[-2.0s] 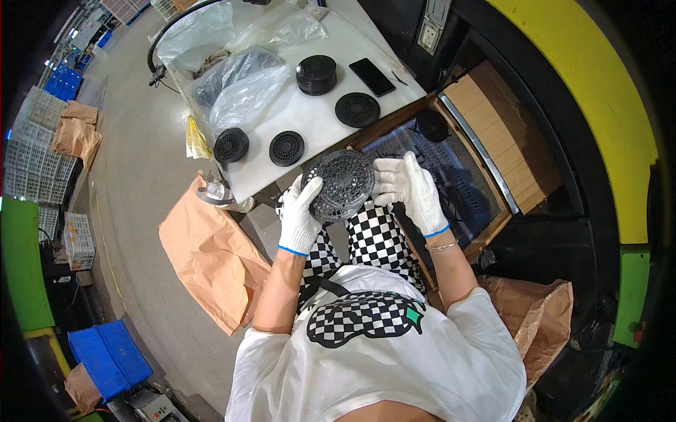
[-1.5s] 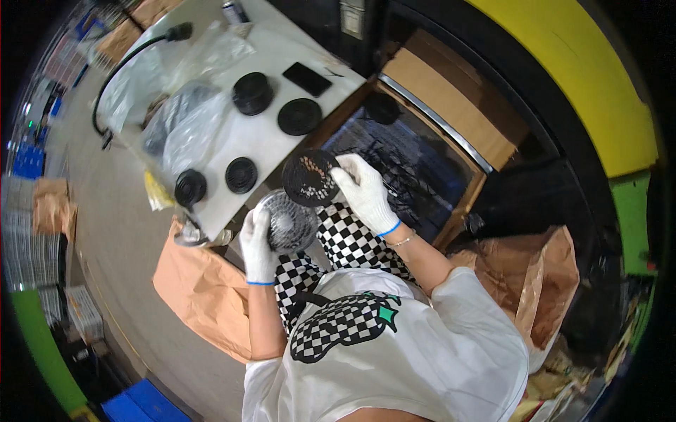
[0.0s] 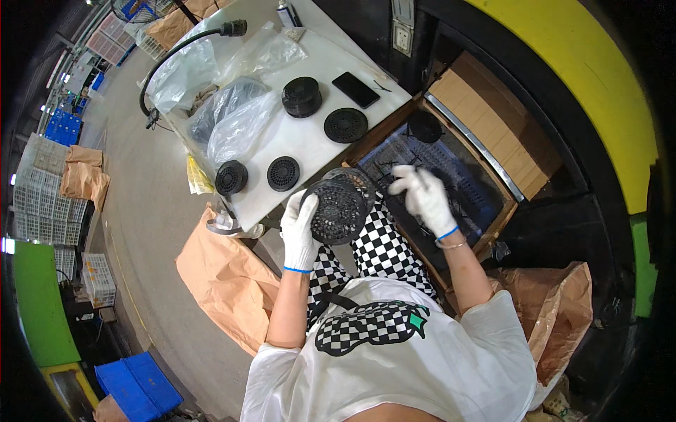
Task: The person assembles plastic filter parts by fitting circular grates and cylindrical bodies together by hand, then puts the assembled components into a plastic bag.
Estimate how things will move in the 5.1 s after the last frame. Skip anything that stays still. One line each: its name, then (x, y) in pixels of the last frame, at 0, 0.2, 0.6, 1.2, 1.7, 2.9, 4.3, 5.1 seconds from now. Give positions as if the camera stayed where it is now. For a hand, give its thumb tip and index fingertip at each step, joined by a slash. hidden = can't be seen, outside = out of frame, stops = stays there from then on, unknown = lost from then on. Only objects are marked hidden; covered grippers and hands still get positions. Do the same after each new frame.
small black round grate: (335, 212) (328, 206) (338, 199) (331, 197) (324, 196) (390, 171) (350, 229) (311, 182)
large black round grate: (350, 192) (376, 174) (319, 187) (311, 179) (316, 174) (325, 189) (348, 240) (314, 187)
left hand: (313, 197)/(314, 190) (304, 195)/(302, 188) (318, 187)/(318, 175) (295, 181)/(301, 169) (300, 178)/(315, 170) (318, 190)/(319, 186) (322, 203)/(334, 210) (294, 170)/(300, 169)
right hand: (405, 179)/(399, 173) (395, 177)/(391, 164) (354, 190)/(357, 173) (363, 183)/(354, 197) (360, 183)/(363, 194) (398, 176)/(399, 171) (361, 190)/(348, 198) (315, 167)/(323, 166)

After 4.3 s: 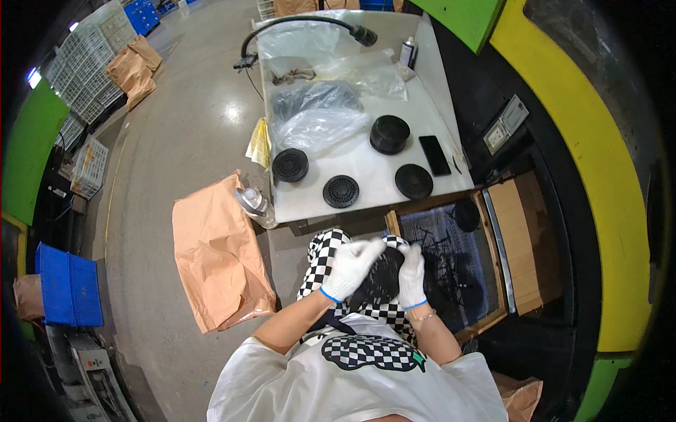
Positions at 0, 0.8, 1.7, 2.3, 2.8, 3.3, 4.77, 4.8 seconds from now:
small black round grate: (382, 272) (364, 212) (352, 190) (357, 180) stops
large black round grate: (375, 281) (365, 216) (404, 179) (405, 178) (410, 177) (411, 182) (418, 183) (418, 183)
stack of black round grates: (289, 166) (289, 166) (289, 166) (292, 165) (293, 166) (293, 166) (292, 204) (292, 204)
left hand: (376, 239)/(379, 250) (355, 195)/(356, 196) (362, 204)/(360, 180) (305, 188)/(300, 146) (299, 180)/(297, 150) (300, 178)/(296, 145) (291, 222)/(298, 208) (291, 222)/(297, 208)
right hand: (407, 244)/(389, 244) (375, 203)/(379, 205) (396, 193)/(414, 165) (396, 193)/(414, 168) (399, 196)/(407, 163) (399, 198)/(408, 167) (290, 195)/(284, 188) (289, 197)/(283, 190)

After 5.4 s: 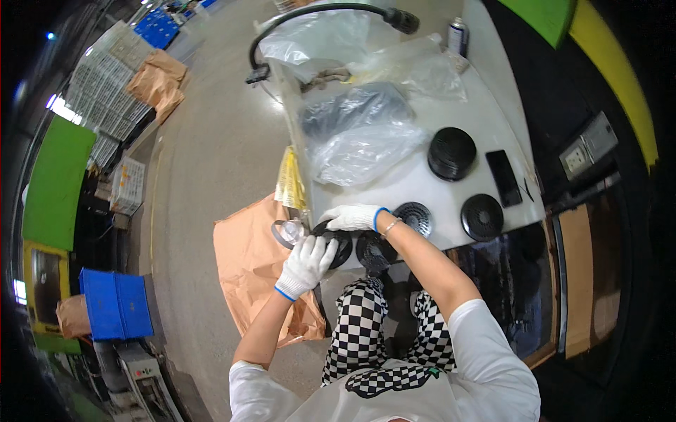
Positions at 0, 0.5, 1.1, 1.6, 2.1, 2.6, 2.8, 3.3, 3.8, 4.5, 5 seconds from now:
stack of black round grates: (331, 244) (332, 217) (358, 194) (410, 179) (399, 177) (379, 121) (361, 157) (369, 159) (349, 163) (363, 172) hidden
clear plastic bag of black parts: (361, 134) (361, 134) (361, 134) (367, 127) (379, 127) (368, 128) (372, 129) (370, 134) (374, 135) (375, 141) (380, 142)
left hand: (328, 262)/(333, 241) (331, 230)/(321, 202) (334, 188)/(340, 189) (369, 176)/(339, 121) (337, 132)/(331, 120) (326, 129)/(328, 118) (330, 133)/(331, 119) (329, 169)/(321, 160) (333, 149)/(333, 141) (335, 156)/(330, 153) (340, 169)/(328, 160)
right hand: (329, 229)/(321, 226) (334, 225)/(328, 192) (368, 205)/(370, 180) (402, 194)/(424, 172) (392, 188)/(412, 168) (370, 141)/(391, 116) (364, 167)/(370, 143) (357, 171)/(375, 159) (347, 175)/(356, 168) (358, 165)/(363, 166) (362, 173)/(368, 166)

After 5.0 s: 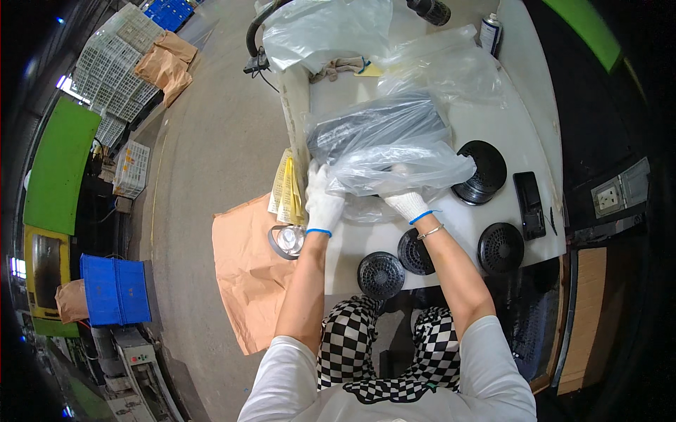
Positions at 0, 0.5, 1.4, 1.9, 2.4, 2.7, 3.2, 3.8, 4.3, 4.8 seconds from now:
clear plastic bag of black parts: (389, 146) (396, 147) (401, 148) (401, 149) (399, 154) (397, 154) (380, 155) (374, 161) (375, 164) (379, 166)
left hand: (341, 174)/(328, 162) (343, 166)/(338, 157) (350, 183)/(338, 182) (358, 189)/(346, 184) (353, 204)/(341, 202) (347, 208)/(337, 199) (324, 132)/(315, 136) (342, 174)/(336, 176) (347, 175)/(344, 175) (346, 176)/(343, 176)
right hand: (365, 182)/(373, 172) (344, 179)/(357, 167) (352, 147)/(355, 140) (338, 129)/(348, 131) (323, 143)/(333, 146) (330, 140)/(340, 142) (413, 140)/(433, 123) (403, 153)/(418, 141) (428, 145)/(402, 100) (449, 160)/(410, 112)

